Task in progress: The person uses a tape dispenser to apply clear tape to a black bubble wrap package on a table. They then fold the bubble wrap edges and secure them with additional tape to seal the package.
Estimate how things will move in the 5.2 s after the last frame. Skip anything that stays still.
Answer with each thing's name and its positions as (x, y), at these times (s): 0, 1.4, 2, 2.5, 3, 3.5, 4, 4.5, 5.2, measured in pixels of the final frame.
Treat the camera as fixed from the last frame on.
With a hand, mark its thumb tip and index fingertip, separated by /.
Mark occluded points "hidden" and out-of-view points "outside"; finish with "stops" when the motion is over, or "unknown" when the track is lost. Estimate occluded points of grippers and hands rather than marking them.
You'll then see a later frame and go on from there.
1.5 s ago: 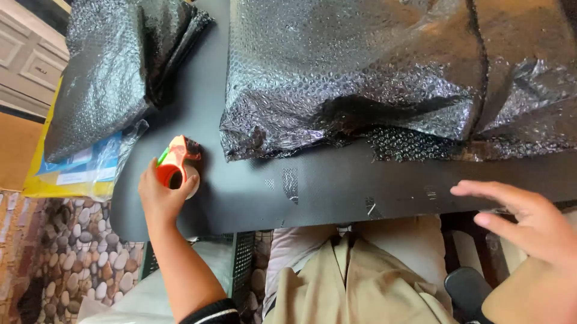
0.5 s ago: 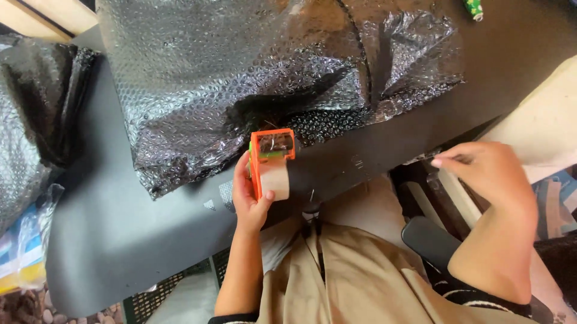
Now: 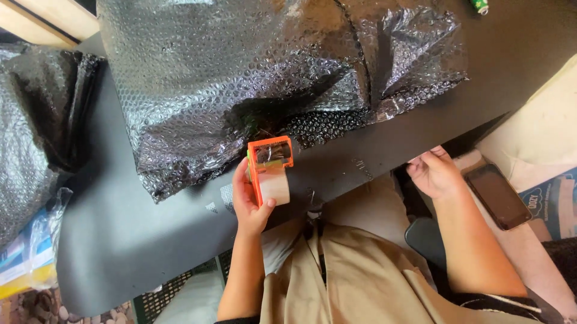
orange tape dispenser: (270, 171) (268, 170) (269, 171) (272, 173) (277, 182) (267, 186) (272, 185) (285, 179) (296, 221)
left hand: (273, 201)/(242, 157) (271, 199)/(244, 160) (271, 199)/(245, 161) (276, 202)/(248, 161) (278, 210)/(252, 166) (278, 211)/(251, 169) (286, 212)/(254, 166) (287, 206)/(265, 167) (297, 264)/(275, 240)
right hand: (418, 155)/(421, 152) (460, 140)/(464, 146) (476, 135)/(471, 122) (461, 137)/(463, 135) (372, 166)/(375, 158) (280, 178)/(275, 171) (274, 172)/(277, 172) (311, 197)/(320, 198) (335, 220)/(342, 212)

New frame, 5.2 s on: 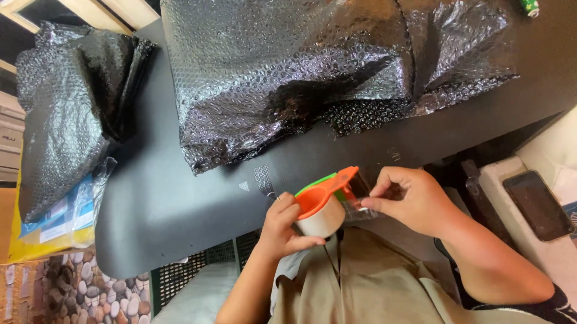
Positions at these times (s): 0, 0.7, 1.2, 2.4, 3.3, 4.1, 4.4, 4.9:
orange tape dispenser: (325, 203) (327, 222) (301, 230) (286, 187) (321, 177) (321, 184) (323, 185) (326, 200)
clear tape strip: (361, 208) (379, 204) (349, 221) (512, 133) (513, 123) stops
left hand: (323, 244)/(302, 221) (305, 255)/(285, 238) (276, 272)/(266, 256) (272, 214)/(257, 219) (324, 210)/(315, 207) (332, 219)/(318, 216) (330, 221)/(313, 217) (326, 239)/(295, 230)
right hand: (365, 205)/(373, 198) (385, 189)/(405, 186) (349, 218)/(361, 217) (507, 136)/(517, 104) (353, 161)/(358, 143) (359, 164)/(363, 169) (357, 184)/(375, 174) (397, 178)/(426, 181)

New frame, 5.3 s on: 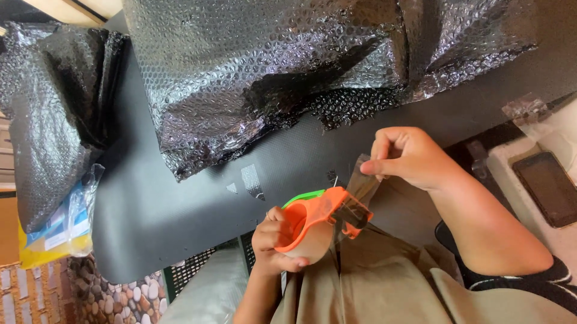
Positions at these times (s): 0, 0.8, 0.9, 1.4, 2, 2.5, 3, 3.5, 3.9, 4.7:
orange tape dispenser: (320, 223) (308, 218) (308, 219) (290, 243) (265, 218) (282, 183) (312, 170) (317, 181) (318, 184) (328, 211)
clear tape strip: (362, 183) (368, 182) (366, 177) (339, 193) (487, 147) (480, 134) (482, 129) stops
left hand: (306, 262)/(283, 249) (300, 257)/(278, 253) (302, 263)/(280, 255) (286, 236)/(310, 226) (254, 258)/(233, 256) (270, 219)/(263, 220) (301, 209)/(303, 205) (324, 223)/(311, 215) (328, 231)/(308, 224) (320, 261)/(292, 243)
right hand: (363, 169)/(385, 165) (381, 171)/(413, 175) (374, 164)/(404, 168) (330, 191)/(353, 189) (497, 135)/(496, 141) (480, 128)/(502, 99) (354, 146)/(363, 121) (336, 160)/(341, 161) (347, 181)/(357, 179) (364, 156)/(385, 153)

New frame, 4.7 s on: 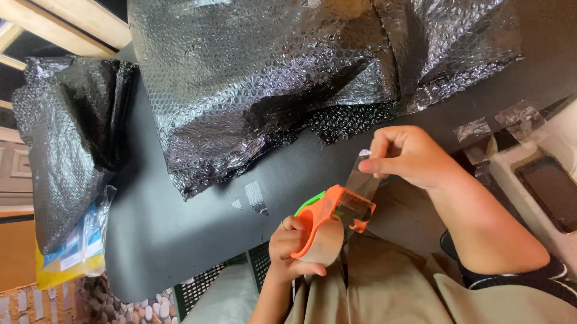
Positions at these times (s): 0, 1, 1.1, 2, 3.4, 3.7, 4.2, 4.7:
orange tape dispenser: (329, 222) (309, 235) (307, 234) (248, 227) (297, 192) (297, 186) (309, 206) (334, 230)
clear tape strip: (363, 176) (346, 190) (348, 186) (397, 175) (437, 158) stops
left hand: (322, 273)/(295, 255) (309, 284)/(285, 271) (305, 279)/(286, 265) (254, 266)/(236, 272) (318, 219)/(304, 211) (316, 218)/(301, 217) (331, 238)/(303, 236) (338, 288)/(310, 266)
right hand: (362, 167)/(382, 163) (340, 186)/(361, 183) (344, 177)/(364, 178) (410, 177)/(415, 176) (321, 170)/(324, 172) (323, 183)/(331, 186) (332, 214)/(351, 217) (390, 191)/(416, 192)

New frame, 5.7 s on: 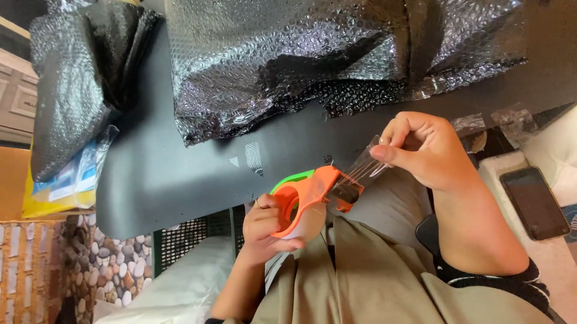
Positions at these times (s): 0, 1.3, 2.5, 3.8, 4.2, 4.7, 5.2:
orange tape dispenser: (311, 202) (256, 180) (296, 165) (301, 183) (318, 188) (315, 200) (303, 206)
clear tape strip: (365, 165) (386, 157) hidden (403, 153) stops
clear tape strip: hidden hidden hidden hidden (369, 194) (374, 170) (344, 183)
left hand: (305, 245)/(284, 236) (255, 211)/(232, 217) (307, 198)/(296, 196) (309, 226)/(289, 206) (314, 239)/(287, 214) (300, 234)/(273, 219) (286, 241)/(267, 230)
right hand: (374, 153)/(396, 151) (399, 158)/(405, 158) (334, 152)/(336, 130) (335, 181)/(354, 182) (383, 193)/(404, 193) (387, 161)/(401, 155) (332, 171)/(340, 174)

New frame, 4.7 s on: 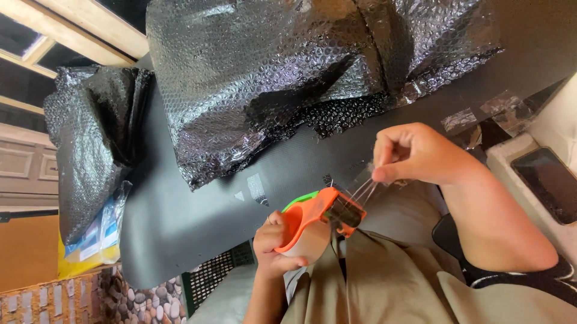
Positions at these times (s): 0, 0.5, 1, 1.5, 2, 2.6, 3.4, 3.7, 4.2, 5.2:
orange tape dispenser: (316, 225) (303, 235) (284, 236) (244, 267) (261, 225) (289, 184) (294, 194) (296, 196) (294, 195) (306, 222)
clear tape strip: (365, 187) (341, 203) (325, 212) (317, 184) (358, 197) (365, 179) hidden hidden hidden hidden
left hand: (305, 263)/(278, 250) (289, 274)/(273, 264) (277, 272)/(258, 268) (213, 308)/(216, 285) (250, 259)/(241, 260) (284, 206)/(279, 219) (302, 227)/(300, 221) (305, 226)/(301, 210) (312, 232)/(288, 228) (295, 260)/(279, 251)
right hand: (375, 178)/(389, 168) (327, 194)/(336, 194) (314, 202)/(328, 203) (322, 169)/(338, 172) (366, 186)/(371, 186) (363, 176)/(358, 137) (317, 177)/(320, 174) (323, 180)/(321, 172) (319, 202)/(334, 195) (333, 165)/(352, 166)

